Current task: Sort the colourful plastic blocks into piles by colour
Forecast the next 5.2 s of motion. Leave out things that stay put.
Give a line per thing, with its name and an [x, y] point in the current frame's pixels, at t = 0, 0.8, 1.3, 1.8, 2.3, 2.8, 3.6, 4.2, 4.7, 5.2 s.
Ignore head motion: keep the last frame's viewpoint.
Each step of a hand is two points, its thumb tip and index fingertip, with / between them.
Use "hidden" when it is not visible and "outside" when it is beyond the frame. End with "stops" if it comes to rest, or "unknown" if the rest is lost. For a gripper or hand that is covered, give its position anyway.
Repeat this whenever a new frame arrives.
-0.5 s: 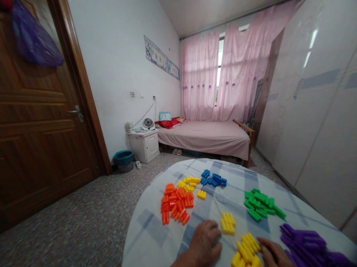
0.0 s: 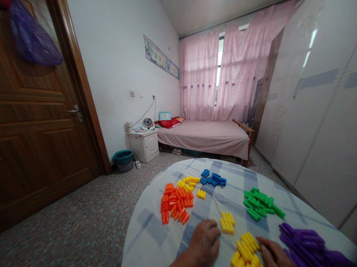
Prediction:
yellow plastic block: [237, 260] [237, 260] [237, 260] [241, 262] [193, 189] hidden hidden hidden hidden hidden

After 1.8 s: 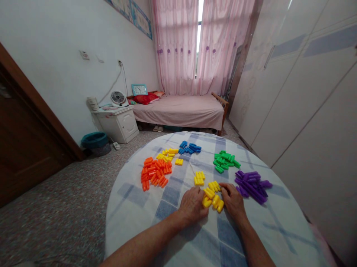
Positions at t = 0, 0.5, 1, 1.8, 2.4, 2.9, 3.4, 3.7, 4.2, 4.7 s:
yellow plastic block: [206, 202] [170, 159] hidden hidden hidden hidden hidden hidden hidden hidden
yellow stepped block: [199, 179] [199, 179] [199, 179] [199, 179] [199, 179] [199, 179] [201, 178] [194, 175] [169, 156] hidden
left hand: [206, 208]/[205, 199] [171, 162]/[170, 156] [176, 173]/[175, 171] [167, 165]/[164, 164] [158, 160]/[156, 159] [158, 163]/[158, 159] [203, 185]/[200, 176] [194, 181]/[193, 176] [168, 157]/[167, 153] [183, 165]/[184, 165]

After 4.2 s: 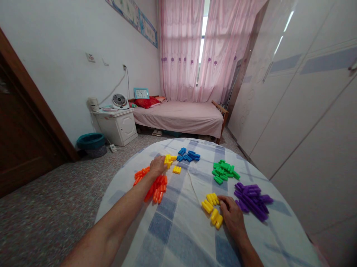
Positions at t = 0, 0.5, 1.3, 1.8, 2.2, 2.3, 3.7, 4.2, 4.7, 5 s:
small yellow block: [177, 170] [178, 167] [168, 155] hidden hidden hidden hidden hidden hidden hidden
pair of yellow blocks: [213, 213] [213, 213] [213, 213] [213, 213] [213, 213] [212, 215] [219, 217] [197, 190] [162, 163] hidden
left hand: [166, 164]/[165, 159] [181, 173]/[182, 173] [166, 156]/[169, 152] [183, 179]/[186, 173] [206, 212]/[206, 208] [204, 211]/[204, 206] [220, 228]/[218, 215] [196, 196]/[196, 188] [165, 167]/[165, 163] [204, 197]/[203, 186]

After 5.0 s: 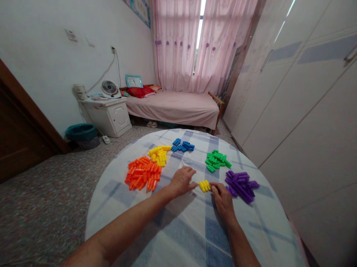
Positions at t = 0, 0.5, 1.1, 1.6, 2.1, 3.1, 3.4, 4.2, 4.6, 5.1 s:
yellow pronged block: [205, 186] [193, 177] [152, 151] hidden hidden hidden hidden hidden hidden hidden
bunch of orange blocks: [143, 174] [143, 174] [143, 174] [142, 176] [166, 186] [188, 188] [187, 187] [180, 188] [180, 183] [179, 176]
bunch of purple blocks: [241, 185] [241, 185] [241, 185] [241, 185] [241, 185] [241, 185] [225, 185] [192, 183] [190, 180] [190, 180]
bunch of green blocks: [218, 161] [218, 161] [218, 161] [218, 161] [218, 161] [218, 161] [218, 161] [218, 161] [218, 161] [208, 157]
left hand: [197, 185]/[196, 174] [192, 182]/[194, 175] [155, 150]/[153, 147] [143, 160]/[145, 161] [162, 173]/[164, 169] [177, 168]/[181, 169] [170, 164]/[175, 166] [168, 163]/[174, 164] stops
right hand: [213, 186]/[209, 185] [213, 187]/[209, 185] [213, 187]/[209, 185] [213, 188]/[209, 185] [212, 188]/[209, 185] [263, 183]/[265, 180] unknown

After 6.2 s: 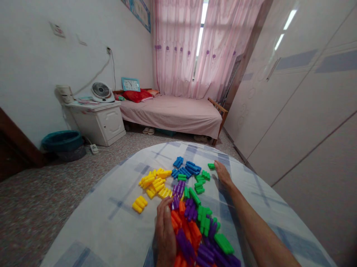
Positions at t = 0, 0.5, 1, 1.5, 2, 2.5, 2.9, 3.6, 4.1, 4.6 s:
bunch of purple blocks: [200, 234] [200, 234] [200, 234] [200, 234] [200, 234] [200, 234] [200, 234] [200, 234] [200, 234] [224, 262]
bunch of green blocks: [202, 208] [202, 208] [202, 208] [202, 208] [202, 208] [202, 208] [202, 208] [202, 208] [202, 208] [218, 217]
bunch of blue blocks: [185, 169] [183, 174] [174, 186] [176, 181] [177, 196] [187, 223] [203, 222] stops
bunch of yellow blocks: [155, 183] [155, 183] [155, 183] [155, 183] [155, 183] [155, 183] [157, 181] [162, 191] [171, 201] [169, 199]
left hand: [165, 207]/[171, 200] [165, 208]/[170, 199] [164, 209]/[163, 197] [164, 208]/[163, 197] [166, 208]/[165, 196] [162, 209]/[173, 204] [148, 180]/[151, 173] [174, 189]/[174, 181] [205, 246]/[209, 233] [155, 209]/[156, 200]
right hand: [213, 162]/[211, 160] [190, 168]/[186, 167] [182, 199]/[175, 197] [172, 162]/[174, 158] [181, 191]/[180, 193] [208, 246]/[201, 236] [265, 240]/[252, 228] [253, 237]/[245, 226] [253, 240]/[244, 228] [239, 236]/[234, 222]

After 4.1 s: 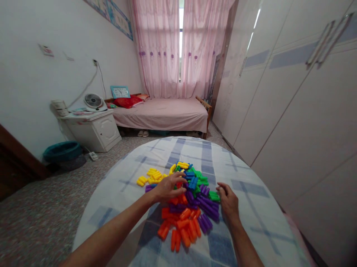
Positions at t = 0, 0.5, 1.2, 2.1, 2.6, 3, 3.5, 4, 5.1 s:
bunch of orange blocks: [180, 222] [180, 222] [172, 230] [184, 211] [185, 211] [185, 211] [185, 211] [185, 211] [180, 207]
bunch of purple blocks: [204, 205] [203, 202] [203, 212] [195, 191] stops
bunch of green blocks: [200, 181] [199, 181] [192, 187] [195, 181] [193, 179] stops
bunch of blue blocks: [190, 179] [190, 179] [176, 180] [177, 177] [178, 173] stops
left hand: [185, 190]/[189, 184] [153, 181]/[154, 177] [155, 182]/[160, 178] [174, 220]/[172, 200] [172, 218]/[172, 201] [174, 217]/[173, 202] stops
right hand: [220, 188]/[217, 184] [212, 188]/[211, 182] [168, 214]/[165, 195] [196, 222]/[199, 202] [197, 223]/[198, 203] [197, 222]/[198, 203] [198, 222]/[198, 204] [198, 223]/[199, 204] [191, 194]/[193, 182]

